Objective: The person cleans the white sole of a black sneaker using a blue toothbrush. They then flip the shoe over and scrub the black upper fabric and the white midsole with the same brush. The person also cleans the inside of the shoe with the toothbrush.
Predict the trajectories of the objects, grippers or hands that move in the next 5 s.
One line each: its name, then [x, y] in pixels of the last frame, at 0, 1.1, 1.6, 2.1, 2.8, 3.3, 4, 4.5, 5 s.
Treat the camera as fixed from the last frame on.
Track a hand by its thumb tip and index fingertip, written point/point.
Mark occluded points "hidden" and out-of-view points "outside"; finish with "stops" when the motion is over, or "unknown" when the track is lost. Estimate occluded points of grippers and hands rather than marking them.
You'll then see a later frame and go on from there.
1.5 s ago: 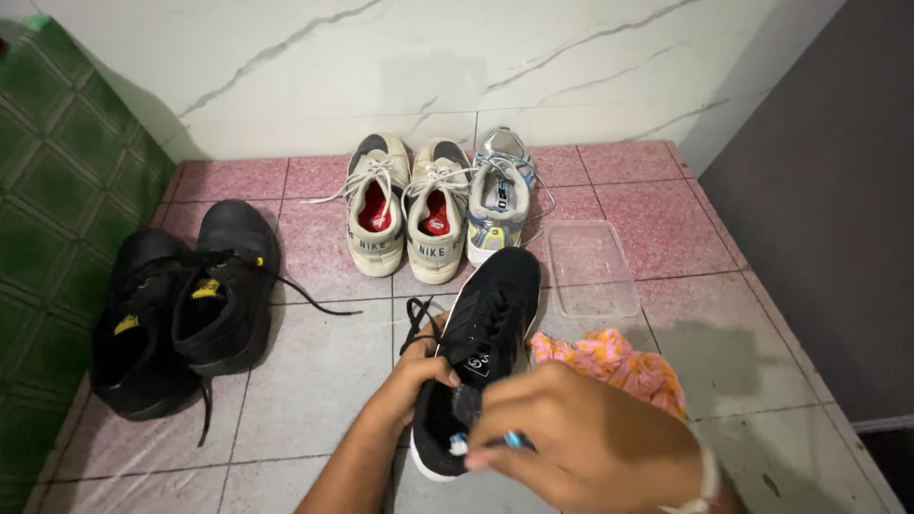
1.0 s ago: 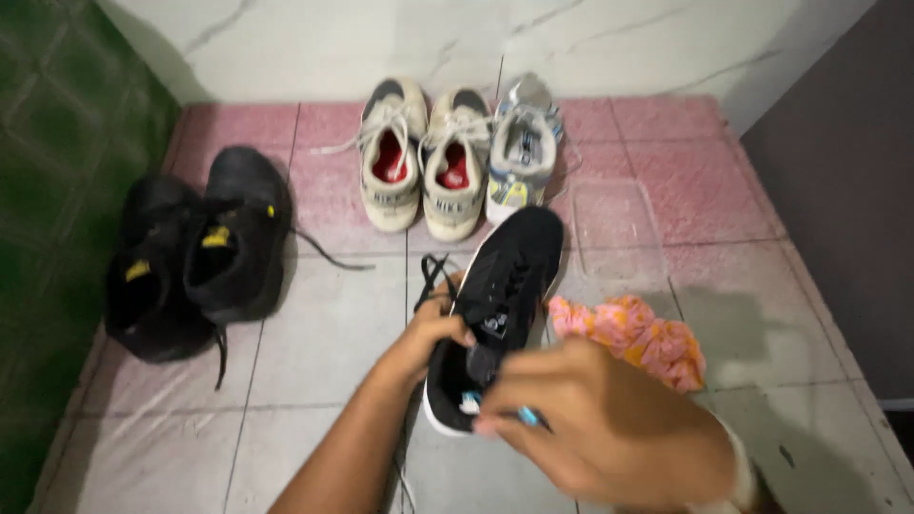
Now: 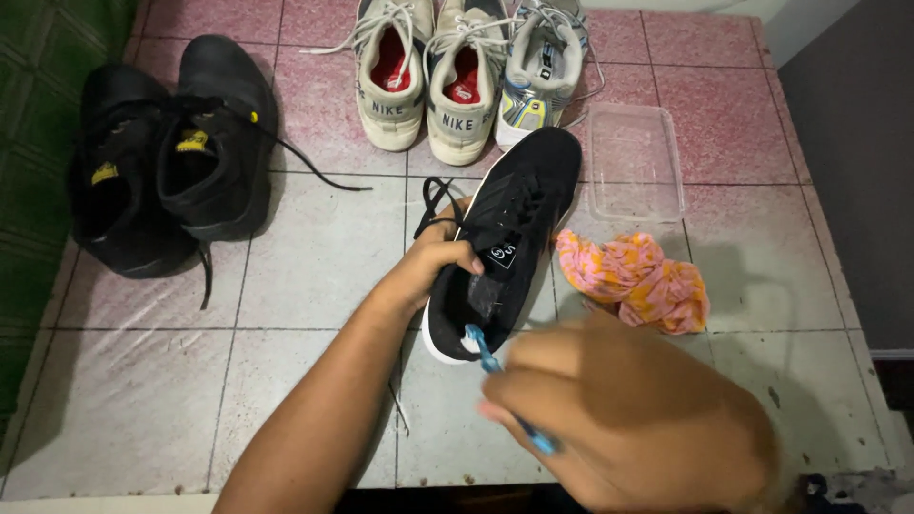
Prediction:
blue toothbrush: [506, 385] [531, 298] [527, 330] [513, 299] [519, 283] [522, 276] [543, 327] [538, 305] [506, 249]
left hand: [475, 266]/[496, 211] [479, 266]/[497, 213] [480, 266]/[499, 211] [479, 266]/[498, 213] [481, 267]/[503, 219] [478, 267]/[495, 213] [479, 267]/[498, 213] [480, 269]/[498, 215] [493, 254]/[500, 218]
right hand: [489, 419]/[513, 412] [524, 320]/[525, 323] [500, 364]/[507, 353] [486, 299]/[486, 300] [499, 264]/[490, 272] [511, 255]/[505, 280] [510, 337]/[498, 346] [536, 296]/[516, 307] [516, 217]/[508, 211]

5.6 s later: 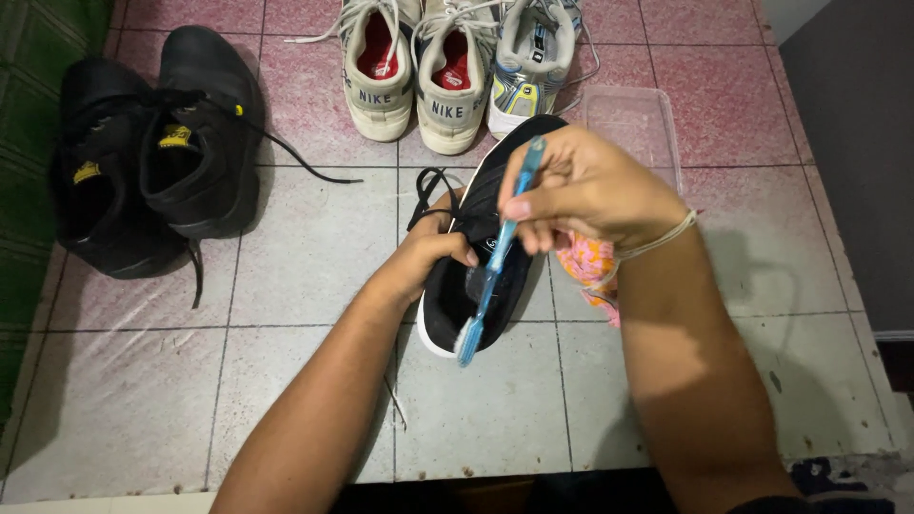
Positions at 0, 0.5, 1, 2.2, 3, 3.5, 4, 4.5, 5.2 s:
blue toothbrush: [500, 253] [485, 262] [475, 255] [507, 230] [502, 263] [504, 260] [512, 146] [488, 188] [506, 204]
left hand: [487, 246]/[493, 214] [481, 253]/[490, 209] [475, 257]/[481, 225] [486, 249]/[496, 212] [484, 245]/[490, 216] [483, 248]/[492, 213] [477, 255]/[493, 199] [479, 258]/[493, 204] [420, 171]/[497, 183]
right hand: [506, 212]/[496, 204] [486, 228]/[478, 218] [477, 222]/[470, 210] [508, 195]/[506, 190] [495, 232]/[490, 228] [495, 240]/[490, 233] [524, 122]/[532, 128] [498, 155]/[504, 148] [519, 161]/[533, 154]

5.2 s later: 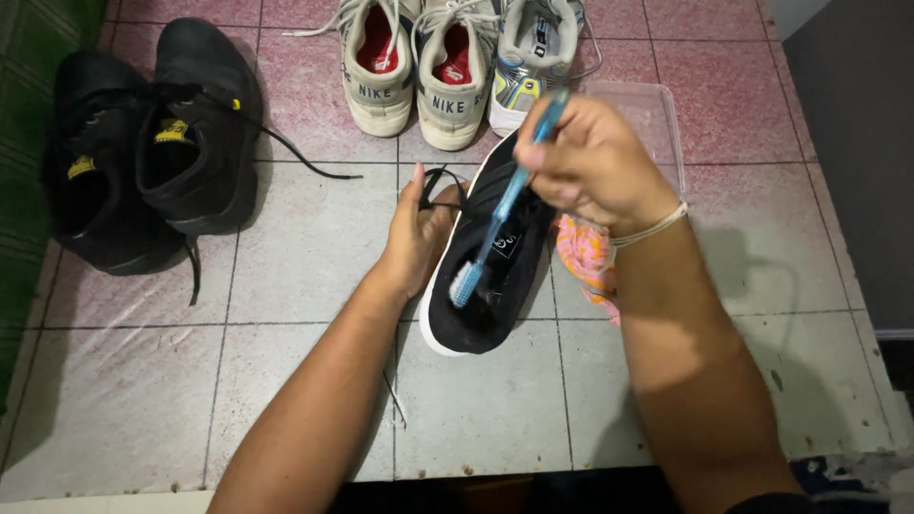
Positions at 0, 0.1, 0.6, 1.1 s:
blue toothbrush: [508, 201] [502, 162] [502, 190] [636, 146]
left hand: [421, 167]/[499, 180] [418, 165]/[489, 193] [404, 166]/[494, 178] [484, 224]/[493, 193]
right hand: [522, 158]/[537, 150] [521, 127]/[534, 123] [529, 139]/[539, 136] [647, 45]/[642, 95]

